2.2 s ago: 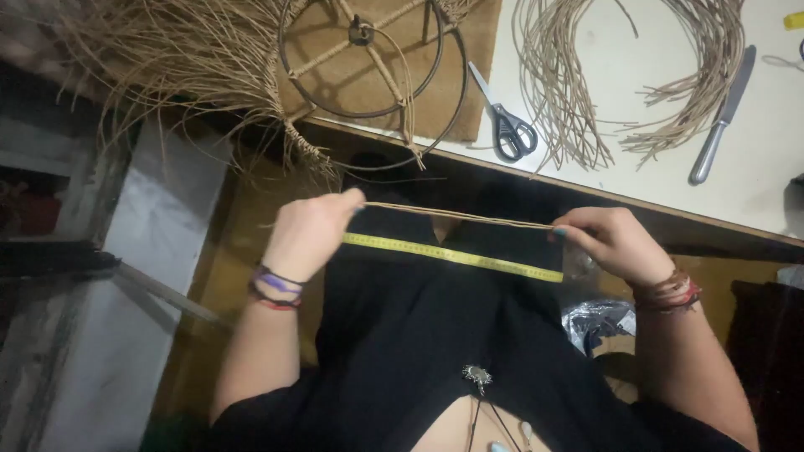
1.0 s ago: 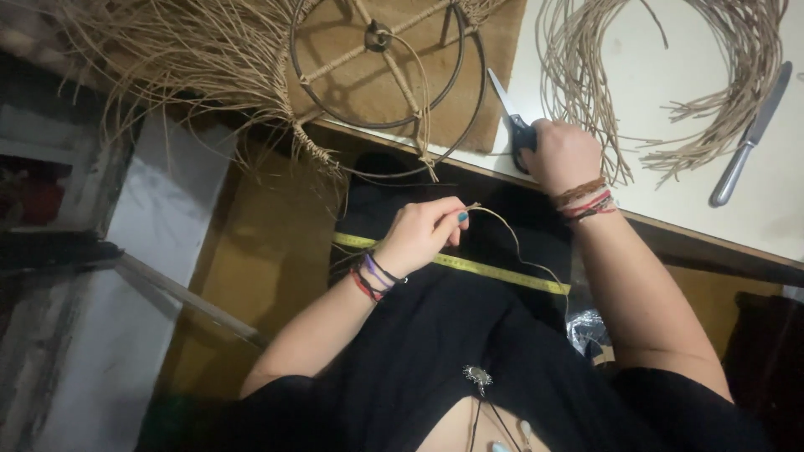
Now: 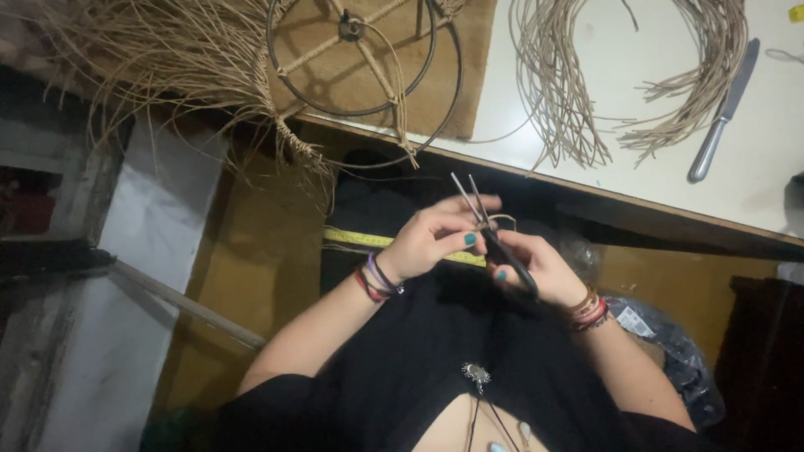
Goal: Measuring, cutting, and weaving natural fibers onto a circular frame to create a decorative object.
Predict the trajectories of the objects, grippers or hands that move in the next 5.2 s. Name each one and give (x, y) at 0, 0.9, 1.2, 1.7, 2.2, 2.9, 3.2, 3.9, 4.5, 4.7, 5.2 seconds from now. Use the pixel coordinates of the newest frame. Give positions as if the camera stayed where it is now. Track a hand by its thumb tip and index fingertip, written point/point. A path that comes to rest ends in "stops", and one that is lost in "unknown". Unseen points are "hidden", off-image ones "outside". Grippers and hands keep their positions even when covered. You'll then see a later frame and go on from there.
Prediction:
black-handled scissors: (494, 244) (506, 118) stops
small bunch of tan fiber strands: (446, 231) (438, 200) (453, 196) (475, 204) (450, 198) (412, 234) (373, 256) (415, 214) (451, 234) (451, 229) (421, 203)
single long tan cord: hidden (519, 247) hidden hidden hidden hidden hidden hidden hidden hidden (516, 205)
left hand: (477, 236)/(485, 248) (449, 202)/(462, 214) (464, 180)/(480, 178) (479, 194)/(492, 193) (384, 142)/(392, 142) (381, 192)/(349, 148) (455, 246)/(453, 246) (330, 213)/(342, 205) (462, 235)/(465, 236) (470, 225)/(471, 231) (436, 193)/(443, 209)
right hand: (488, 272)/(484, 256) (495, 178)/(476, 195) (469, 210)/(455, 210) (478, 215)/(476, 234) (481, 217)/(476, 239) (486, 242)/(482, 242) (484, 243)/(479, 238) (537, 231)/(544, 238) (510, 221)/(500, 218) (486, 221)/(481, 220) (517, 146)/(527, 125)

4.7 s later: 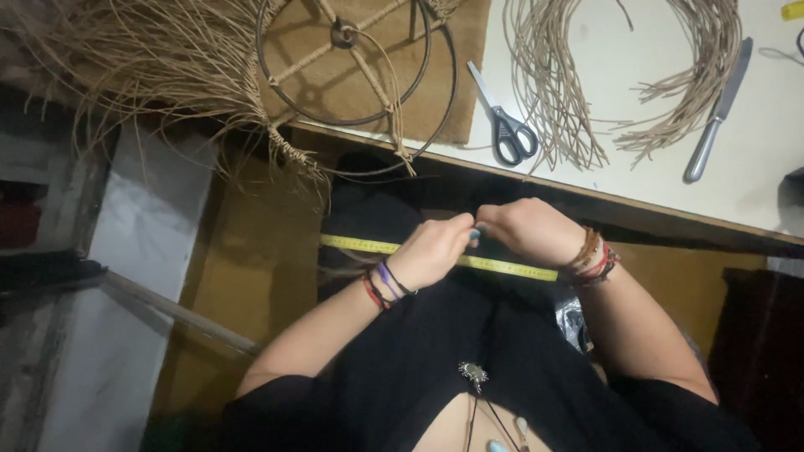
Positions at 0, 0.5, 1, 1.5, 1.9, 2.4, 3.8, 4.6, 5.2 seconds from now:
black-handled scissors: (502, 121) (499, 117) (513, 258) (515, 265) (521, 178) (504, 130) stops
small bunch of tan fiber strands: (450, 236) (420, 211) (427, 222) (457, 254) (444, 234) (441, 213) (418, 225) (456, 238) (426, 217)
single long tan cord: hidden (515, 212) (525, 222) (532, 241) (538, 251) (489, 206) hidden hidden hidden
left hand: (470, 233)/(471, 239) (435, 201)/(442, 217) (442, 213)/(449, 223) (487, 263)/(487, 277) (460, 235)/(464, 250) (450, 214)/(457, 231) (281, 158)/(295, 156) (441, 243)/(443, 241) (341, 223)/(345, 219)
right hand: (485, 227)/(480, 226) (514, 149)/(524, 127) (519, 300)/(507, 286) (519, 297)/(498, 285) (503, 216)/(515, 178) (506, 210)/(491, 235) (507, 255)/(503, 259) (508, 245)/(500, 243) (546, 242)/(531, 234)

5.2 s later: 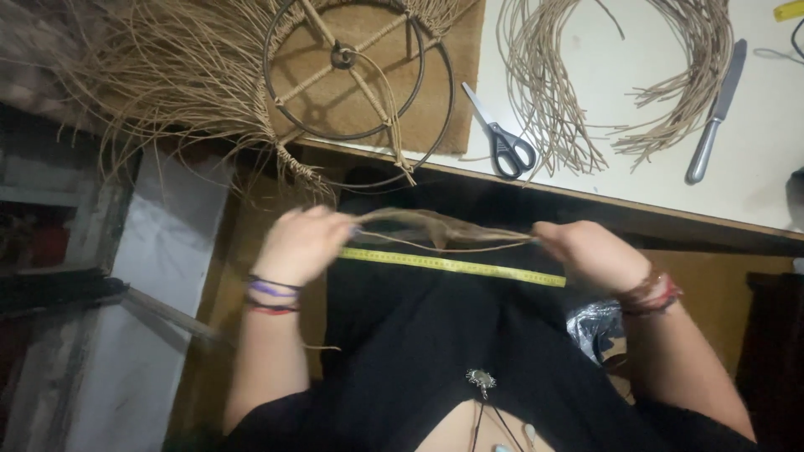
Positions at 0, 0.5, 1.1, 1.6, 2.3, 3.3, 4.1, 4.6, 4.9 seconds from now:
black-handled scissors: (501, 138) (501, 138) (532, 186) (517, 237) (500, 251) (498, 130) stops
small bunch of tan fiber strands: (427, 223) (457, 229) (422, 211) (440, 240) (447, 251) (419, 212) (456, 217) (450, 217) (428, 220)
single long tan cord: hidden hidden (501, 201) (563, 222) (568, 226) (502, 230) (558, 264) hidden hidden
left hand: (345, 231)/(349, 228) (470, 229)/(475, 232) (430, 208)/(434, 219) (453, 240)/(450, 260) (460, 251)/(452, 267) (430, 198)/(432, 226) (452, 196)/(475, 211) (422, 171)/(438, 184) (318, 158)/(330, 156)
right hand: (546, 245)/(532, 238) (504, 176)/(510, 171) (535, 217)/(529, 194) (510, 273)/(502, 259) (497, 288)/(490, 269) (496, 170)/(486, 193) (464, 233)/(462, 234) (458, 221)/(453, 243) (497, 249)/(501, 267)

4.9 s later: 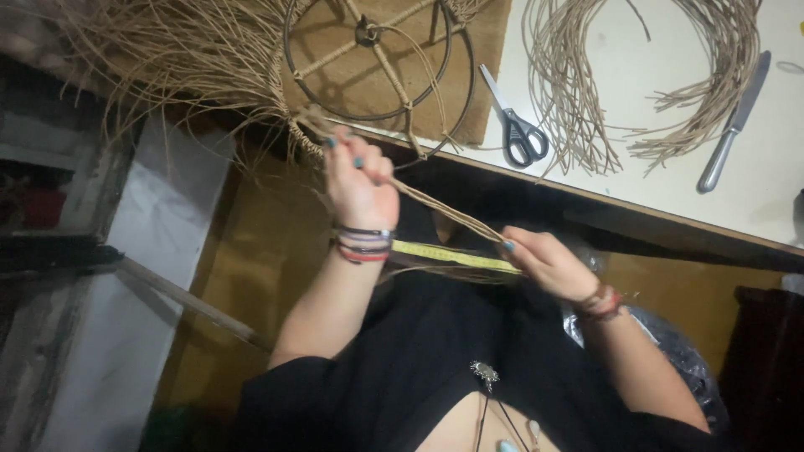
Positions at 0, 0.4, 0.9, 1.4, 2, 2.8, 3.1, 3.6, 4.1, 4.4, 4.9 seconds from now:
black-handled scissors: (514, 122) (514, 122) (514, 122) (514, 122) (514, 122) (558, 219) (515, 239) (513, 238) (497, 221) (537, 141) (524, 117)
small bunch of tan fiber strands: (440, 208) (440, 241) (457, 240) (439, 212) (464, 233) (418, 191) (450, 210) (465, 241) (456, 223) (435, 212) (432, 207)
single long tan cord: hidden hidden hidden hidden hidden (511, 217) (531, 225) (577, 258) (574, 260) (517, 228) (496, 199)
left hand: (333, 137)/(345, 136) (340, 176)/(297, 133) (450, 243)/(457, 236) (321, 202)/(320, 201) (498, 235)/(501, 220) (430, 186)/(433, 187) (458, 209)/(462, 206) (481, 242)/(486, 262) (467, 215)/(471, 239) (441, 198)/(443, 221) (436, 189)/(441, 214)
right hand: (506, 242)/(508, 261) (513, 252)/(517, 261) (512, 246)/(518, 256) (579, 248)/(590, 260) (499, 221)/(516, 221) (573, 250)/(538, 235) (501, 267)/(491, 254) (510, 266)/(495, 267) (482, 249)/(475, 234) (518, 169)/(540, 126) (502, 211)/(490, 231)

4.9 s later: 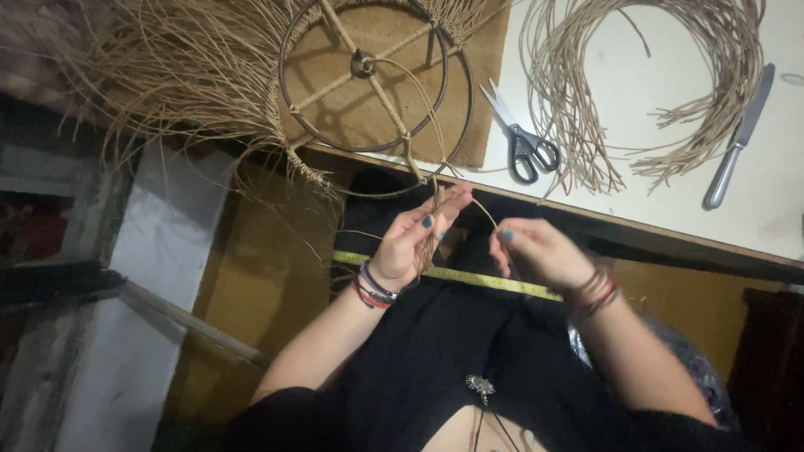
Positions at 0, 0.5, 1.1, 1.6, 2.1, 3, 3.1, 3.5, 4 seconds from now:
black-handled scissors: (521, 138) (521, 138) (521, 138) (521, 138) (521, 138) (521, 138) (521, 138) (522, 129) (522, 251)
small bunch of tan fiber strands: (430, 235) (473, 236) (441, 234) (435, 287) (463, 257) (464, 249) (466, 239) (443, 221) (439, 227)
single long tan cord: (495, 223) hidden hidden hidden hidden hidden (532, 240) (520, 248) (510, 223)
left hand: (433, 217)/(440, 240) (483, 218)/(496, 223) (341, 160)/(358, 159) (345, 214)/(319, 180) (447, 260)/(447, 257) (491, 248)/(492, 230) (481, 237)/(484, 238) (452, 220)/(455, 227) (450, 223)/(451, 235)
right hand: (501, 234)/(490, 254) (485, 241)/(479, 237) (501, 266)/(508, 283) (515, 275)/(522, 282) (532, 263)/(536, 274) (495, 230)/(499, 232) (519, 178)/(524, 169) (526, 161)/(544, 148) (511, 284)/(511, 276)

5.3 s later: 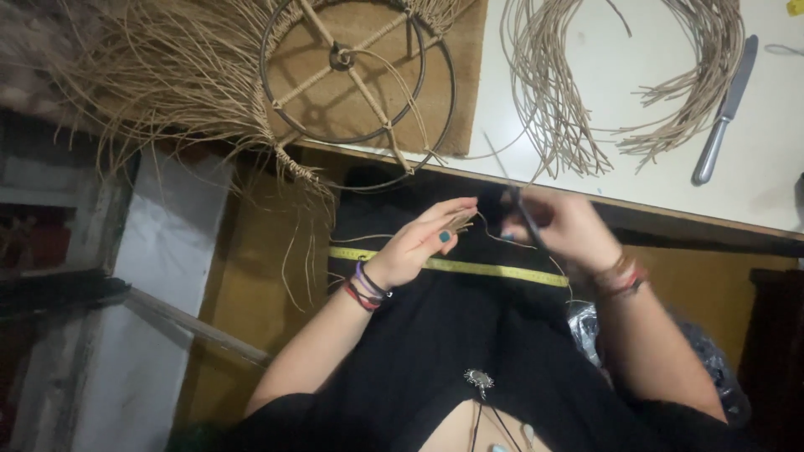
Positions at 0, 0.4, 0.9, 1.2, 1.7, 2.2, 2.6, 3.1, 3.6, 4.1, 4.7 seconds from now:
black-handled scissors: (523, 208) (507, 118) (510, 125) stops
small bunch of tan fiber strands: (442, 231) (444, 234) (491, 228) (519, 242) (530, 137) outside hidden hidden hidden hidden hidden
yellow measuring tape: (450, 266) (450, 266) (450, 266) (450, 266) (450, 266) (450, 266) (450, 266) (447, 260) (419, 314) (427, 319) (439, 311)
single long tan cord: (505, 240) (519, 243) hidden hidden hidden hidden hidden (492, 236) (517, 243) (522, 239) (485, 232)
left hand: (450, 233)/(473, 211) (453, 235)/(479, 215) (503, 227)/(521, 221) (500, 272)/(514, 212) (499, 203)/(504, 211) outside (595, 199)/(611, 192) (404, 259)/(405, 256) (425, 298)/(430, 301) (427, 292)/(428, 293) (445, 279)/(446, 272)
right hand: (502, 235)/(506, 206) (522, 144)/(524, 124) (481, 258)/(492, 252) (564, 211)/(551, 208) (737, 207)/(741, 199) (659, 156)/(673, 107) (608, 208)/(658, 151) (506, 246)/(491, 242) (539, 259)/(535, 254) (536, 254)/(529, 243) (498, 250)/(495, 249)

